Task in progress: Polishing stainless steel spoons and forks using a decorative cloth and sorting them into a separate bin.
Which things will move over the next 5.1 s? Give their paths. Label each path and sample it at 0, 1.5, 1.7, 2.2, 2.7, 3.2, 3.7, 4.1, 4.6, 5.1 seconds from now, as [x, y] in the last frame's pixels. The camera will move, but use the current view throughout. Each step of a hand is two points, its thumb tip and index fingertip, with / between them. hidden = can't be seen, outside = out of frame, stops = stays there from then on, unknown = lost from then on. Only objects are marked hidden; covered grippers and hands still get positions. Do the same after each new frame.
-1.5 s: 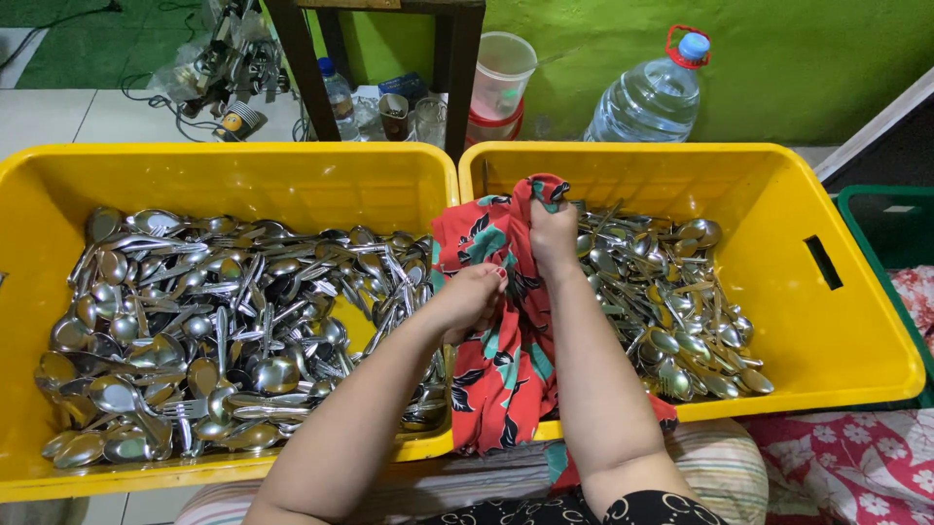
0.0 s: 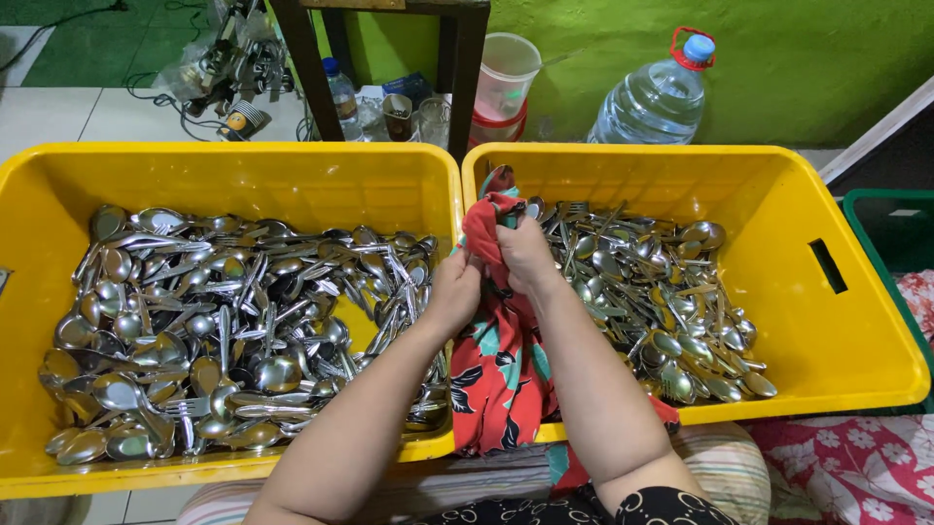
red floral cloth: [501, 332] [501, 339] [507, 324] [508, 326] [512, 326] [506, 328] [505, 331] [492, 351] stops
steel spoon: [493, 211] [522, 190] [570, 175] [564, 179] [580, 179] [564, 183] [533, 175] [439, 236] [460, 229] [434, 232]
left hand: [482, 254]/[491, 274] [484, 258]/[495, 271] [499, 260]/[496, 256] [524, 295]/[524, 300] [525, 296]/[518, 294] [531, 303]/[514, 288] [502, 276]/[497, 267] [464, 239]/[463, 245] [456, 231]/[459, 244] [424, 225]/[434, 231]
right hand: [491, 208]/[496, 207] [496, 226]/[499, 213] [537, 201]/[540, 193] [564, 194]/[546, 201] [559, 189]/[548, 192] [536, 202]/[525, 201] [529, 198]/[523, 198] [502, 242]/[494, 236] [475, 255]/[460, 245] [436, 273]/[440, 269]

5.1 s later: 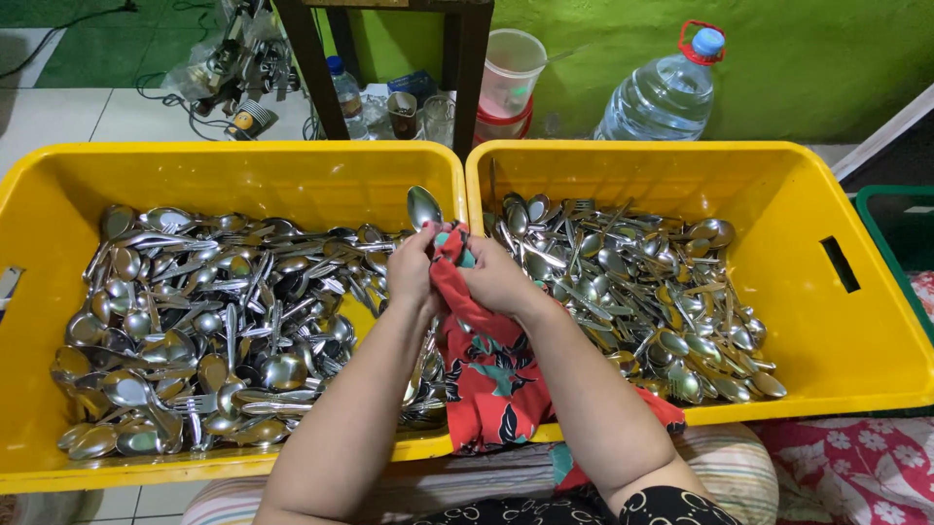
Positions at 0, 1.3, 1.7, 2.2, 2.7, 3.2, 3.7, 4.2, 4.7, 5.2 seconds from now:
steel spoon: [436, 230] [417, 236] [444, 238] [412, 241] [431, 240] [415, 241] [445, 225] [417, 235] [419, 245] [434, 213]
left hand: [426, 223]/[437, 229] [408, 220]/[420, 221] [445, 233]/[450, 240] [401, 218]/[414, 223] [427, 225]/[437, 234] [399, 223]/[413, 228] [440, 224]/[450, 240] [409, 217]/[424, 224] [408, 212]/[422, 220] [436, 223]/[447, 223]
right hand: [437, 271]/[442, 267] [457, 296]/[468, 303] [456, 270]/[463, 278] [451, 295]/[460, 301] [450, 280]/[456, 292] [468, 290]/[476, 306] [471, 266]/[456, 257] [447, 290]/[451, 296] [477, 238]/[479, 242] [466, 265]/[453, 263]

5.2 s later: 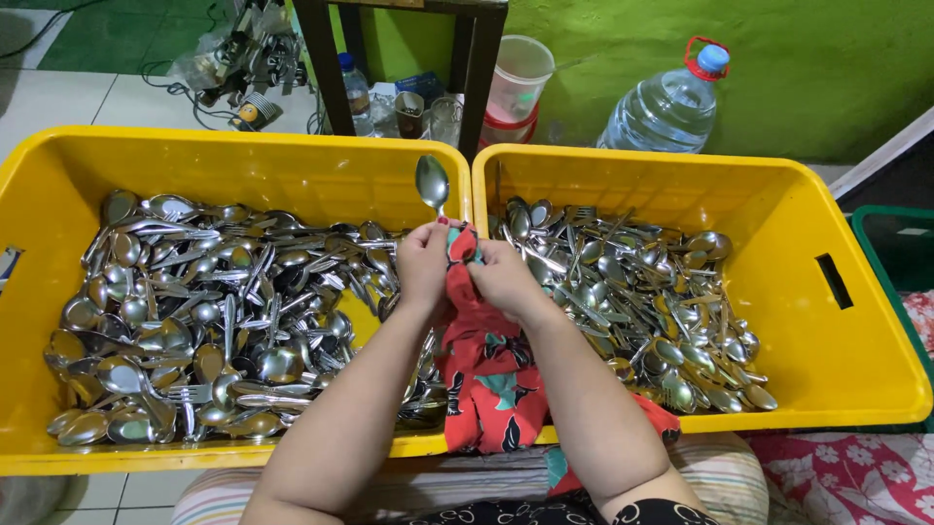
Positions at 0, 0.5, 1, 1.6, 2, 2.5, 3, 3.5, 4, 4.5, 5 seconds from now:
red floral cloth: [489, 353] [497, 332] [502, 338] [514, 330] [510, 335] [533, 282] [495, 311] [473, 329] stops
steel spoon: [441, 213] [489, 232] [513, 235] [555, 224] hidden hidden hidden hidden hidden hidden hidden
left hand: [442, 222]/[453, 223] [488, 250]/[497, 269] [500, 271]/[494, 272] [519, 296]/[494, 238] [502, 289]/[500, 285] [511, 278]/[487, 227] [446, 223]/[457, 248] [403, 291]/[383, 291] [386, 344]/[367, 329] [392, 356]/[387, 350] [402, 279]/[391, 287]
right hand: [470, 265]/[457, 263] [497, 225]/[502, 210] [523, 224]/[513, 217] [621, 207]/[603, 228] [599, 215]/[580, 214] [614, 205]/[581, 177] [556, 232]/[528, 207] [502, 252]/[496, 272] [483, 253]/[492, 265] [479, 250]/[488, 262] [483, 244]/[496, 262]

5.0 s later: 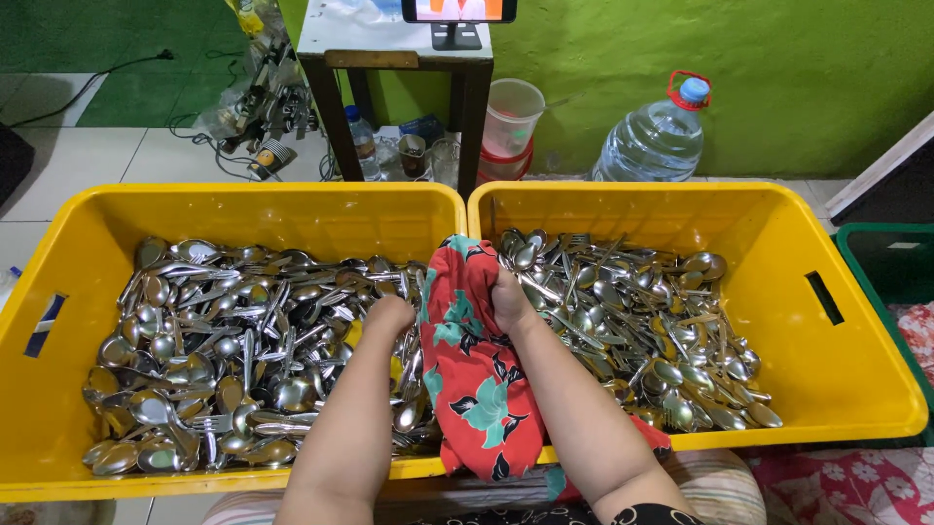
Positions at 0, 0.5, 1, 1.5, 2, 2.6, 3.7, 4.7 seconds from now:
steel fork: hidden hidden [414, 294] [417, 262] [474, 244] [492, 281] [497, 292] [487, 278]
left hand: [408, 308]/[398, 316] [399, 308]/[393, 318] [422, 336]/[419, 333] [423, 291]/[429, 302] [475, 298]/[477, 317] [494, 305]/[488, 325] [488, 321]/[485, 345] [484, 299]/[479, 322]
right hand: [478, 274]/[490, 290] [479, 273]/[490, 288] [480, 274]/[489, 285] [485, 267]/[494, 268] [475, 261]/[481, 250] [500, 250]/[496, 245] [508, 244]/[514, 238] [497, 256]/[500, 247]

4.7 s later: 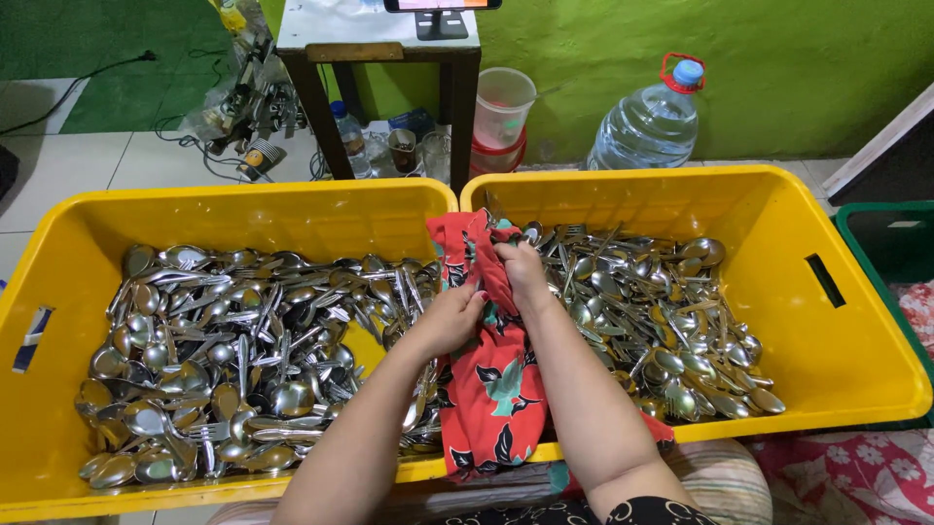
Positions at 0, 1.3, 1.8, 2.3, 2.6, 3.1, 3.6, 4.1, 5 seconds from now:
steel fork: [485, 274] [484, 275] [490, 240] [509, 247] [500, 236] [527, 222] [518, 213] [532, 203] hidden
left hand: [483, 297]/[479, 320] [481, 298]/[479, 315] [467, 281]/[470, 302] [476, 286]/[477, 306] [463, 282]/[464, 303] [467, 270]/[474, 287] [466, 266]/[463, 292] [498, 290]/[481, 247] [432, 268]/[426, 266]
right hand: [494, 251]/[497, 242] [504, 243]/[503, 234] [491, 252]/[493, 238] [518, 241]/[517, 230] [488, 264]/[486, 244] [496, 259]/[494, 242] [478, 270]/[479, 254] [499, 243]/[497, 235] [528, 246]/[508, 242]

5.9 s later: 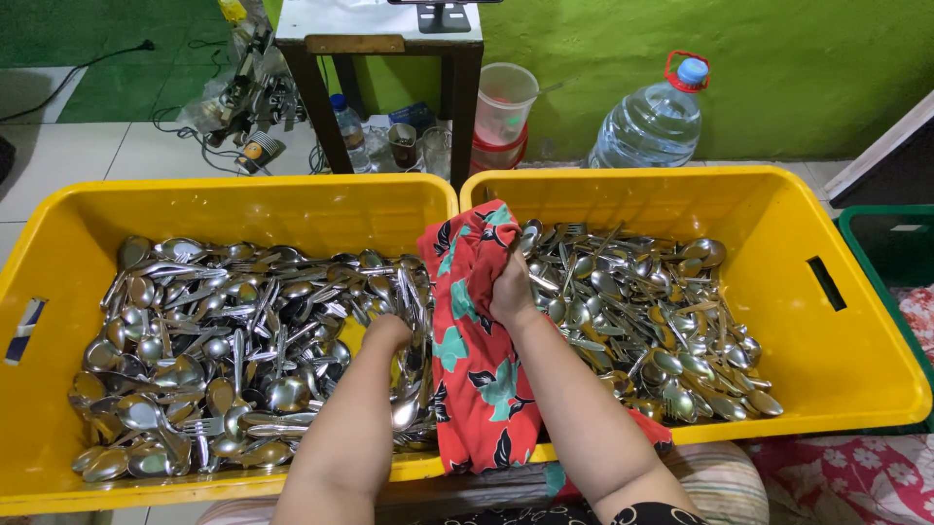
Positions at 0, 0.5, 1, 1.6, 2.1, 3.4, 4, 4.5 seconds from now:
red floral cloth: [479, 338] [480, 337] [480, 339] [483, 341] [487, 343] [489, 348] stops
small steel spoon: hidden hidden hidden [403, 224] [478, 259] [488, 261] [497, 266] [491, 268]
left hand: [404, 334]/[395, 336] [384, 299]/[382, 304] [400, 287]/[403, 290] [370, 246]/[381, 240] [461, 279]/[471, 284] [480, 288]/[479, 297] stops
right hand: [492, 246]/[498, 263] [492, 243]/[499, 269] [488, 248]/[495, 248] [490, 241]/[500, 233] [483, 243]/[492, 227] [491, 249]/[490, 239] [509, 231]/[508, 247] [509, 232]/[499, 240]

